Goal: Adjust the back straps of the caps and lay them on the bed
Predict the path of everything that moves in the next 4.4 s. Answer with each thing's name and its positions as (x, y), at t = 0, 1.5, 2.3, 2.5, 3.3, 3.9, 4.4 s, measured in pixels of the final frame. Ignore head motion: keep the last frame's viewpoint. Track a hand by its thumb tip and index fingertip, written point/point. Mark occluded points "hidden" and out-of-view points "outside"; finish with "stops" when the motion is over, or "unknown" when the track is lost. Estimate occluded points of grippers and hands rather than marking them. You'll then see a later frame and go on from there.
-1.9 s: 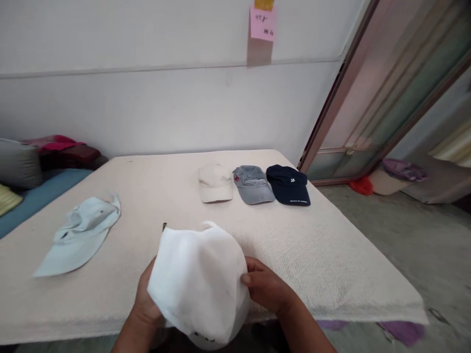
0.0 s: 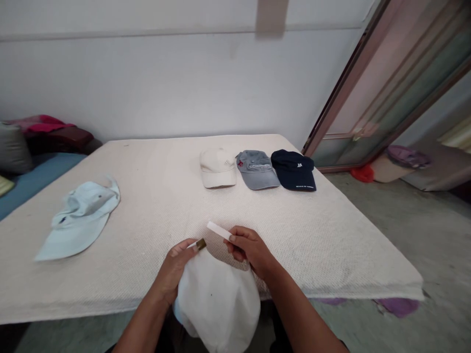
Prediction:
white cap with GK logo: (219, 299) (222, 309) (221, 315) (221, 315) (222, 318) stops
left hand: (202, 246)/(204, 244) (209, 249)/(210, 249) (211, 254)/(212, 258) (212, 254)/(212, 257) (212, 256)/(209, 264) (216, 258)/(218, 263) (216, 258)/(217, 265)
right hand: (230, 237)/(228, 243) (225, 253)/(227, 259) (223, 258)/(224, 264) (223, 258)/(222, 265) (222, 260)/(224, 263) (219, 253)/(216, 255) (218, 249)/(214, 251)

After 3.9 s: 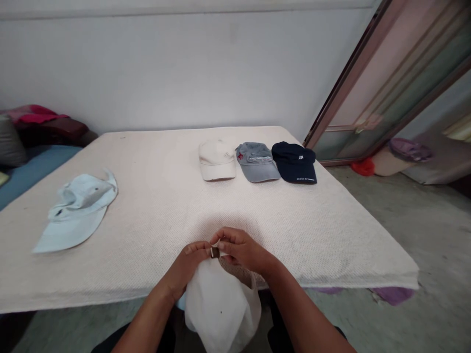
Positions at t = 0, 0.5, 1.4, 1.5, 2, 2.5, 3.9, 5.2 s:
left hand: (215, 249)/(216, 254) (215, 250)/(216, 256) (210, 253)/(207, 249) (209, 252)/(207, 247) (212, 254)/(209, 252) (210, 253)/(209, 252) (218, 261)/(217, 260) (213, 249)/(206, 259)
right hand: (218, 244)/(215, 246) (216, 241)/(213, 243) (222, 247)/(226, 253) (222, 247)/(227, 254) (220, 250)/(222, 256) (222, 247)/(225, 255) (216, 252)/(224, 257) (221, 246)/(228, 249)

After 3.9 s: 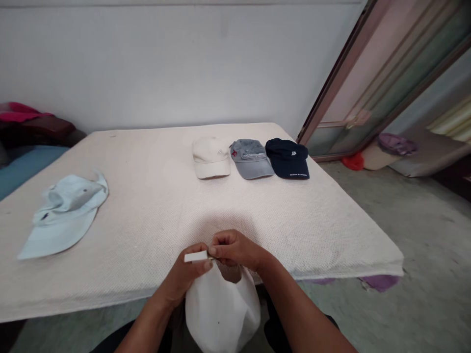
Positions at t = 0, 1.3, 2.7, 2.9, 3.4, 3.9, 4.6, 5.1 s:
white cap with GK logo: (222, 311) (220, 307) (219, 293) (219, 290) (199, 271) (193, 237) (307, 210) (326, 215)
left hand: (212, 259)/(212, 258) (206, 247)/(200, 257) unknown
right hand: (209, 250)/(218, 255) (214, 244)/(222, 247) (213, 243)/(219, 246) (214, 242)/(219, 246) (229, 229)/(224, 235) (250, 238)/(245, 235) (362, 218)/(356, 218) (378, 225)/(370, 223)

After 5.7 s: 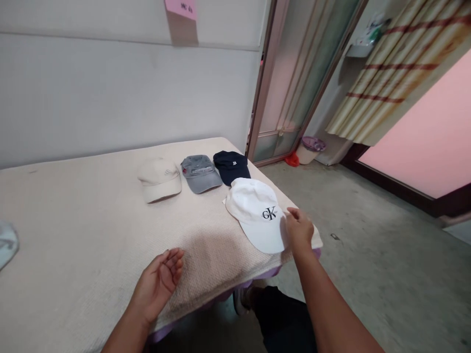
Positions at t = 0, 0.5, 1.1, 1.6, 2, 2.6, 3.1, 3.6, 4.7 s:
pale blue cap with pony logo: (7, 242) (7, 242) (7, 242) outside (16, 281) (121, 283) (86, 318) (131, 320) (136, 338)
left hand: (172, 255)/(176, 250) (134, 265)/(133, 262) outside outside (63, 313)/(55, 337) (41, 319)/(107, 286) (49, 337)/(70, 331) (96, 282)/(118, 279) (129, 286)/(138, 276)
right hand: (291, 215)/(288, 209) (200, 244)/(194, 247) (128, 282)/(120, 288) (121, 288)/(113, 294) (118, 261)/(114, 268) (159, 246)/(153, 244) (161, 283)/(155, 271) (164, 255)/(162, 260) (167, 256)/(166, 254)

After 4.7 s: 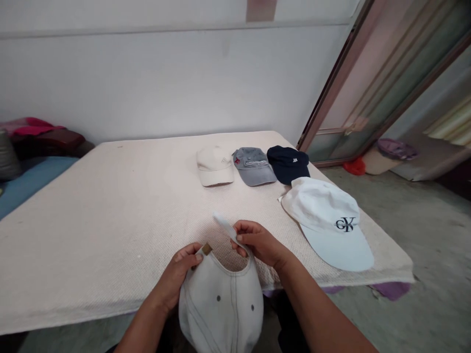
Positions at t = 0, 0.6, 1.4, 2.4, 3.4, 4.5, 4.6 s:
pale blue cap with pony logo: (222, 304) (218, 310) (215, 312) (217, 314) (217, 317) stops
left hand: (204, 255)/(209, 249) (201, 257)/(203, 255) (202, 256)/(202, 256) (205, 257)/(206, 258) (206, 259)/(206, 260) (207, 261)/(212, 258) (208, 261)/(211, 258)
right hand: (238, 239)/(236, 236) (224, 247)/(222, 249) (221, 247)/(221, 251) (220, 252)/(221, 258) (220, 262)/(222, 266) (222, 270)/(226, 272) (220, 266)/(226, 270)

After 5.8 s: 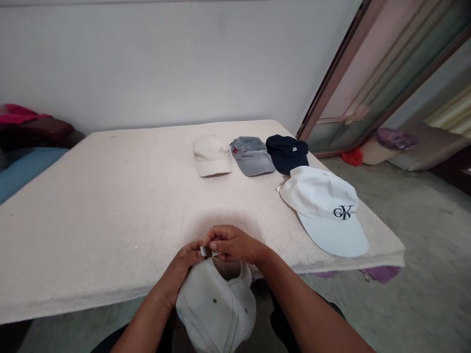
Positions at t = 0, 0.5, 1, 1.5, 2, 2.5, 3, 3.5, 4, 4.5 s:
pale blue cap with pony logo: (216, 307) (215, 303) (215, 306) (217, 309) (218, 310) (217, 309) (218, 306) (202, 274) (238, 253) (230, 213)
left hand: (208, 252)/(211, 247) (200, 248)/(200, 246) (205, 253)/(201, 256) (209, 254)/(208, 255) (209, 255)/(208, 258) (201, 247)/(208, 263) (206, 259)/(210, 256) (180, 224)/(187, 224) (209, 235)/(217, 231) (206, 201)/(209, 193)
right hand: (210, 245)/(208, 246) (219, 250)/(221, 253) (215, 251)/(217, 255) (212, 253)/(217, 258) (215, 251)/(219, 254) (210, 262)/(217, 260) (211, 256)/(218, 256) (229, 237)/(226, 238) (259, 197)/(258, 201) unknown

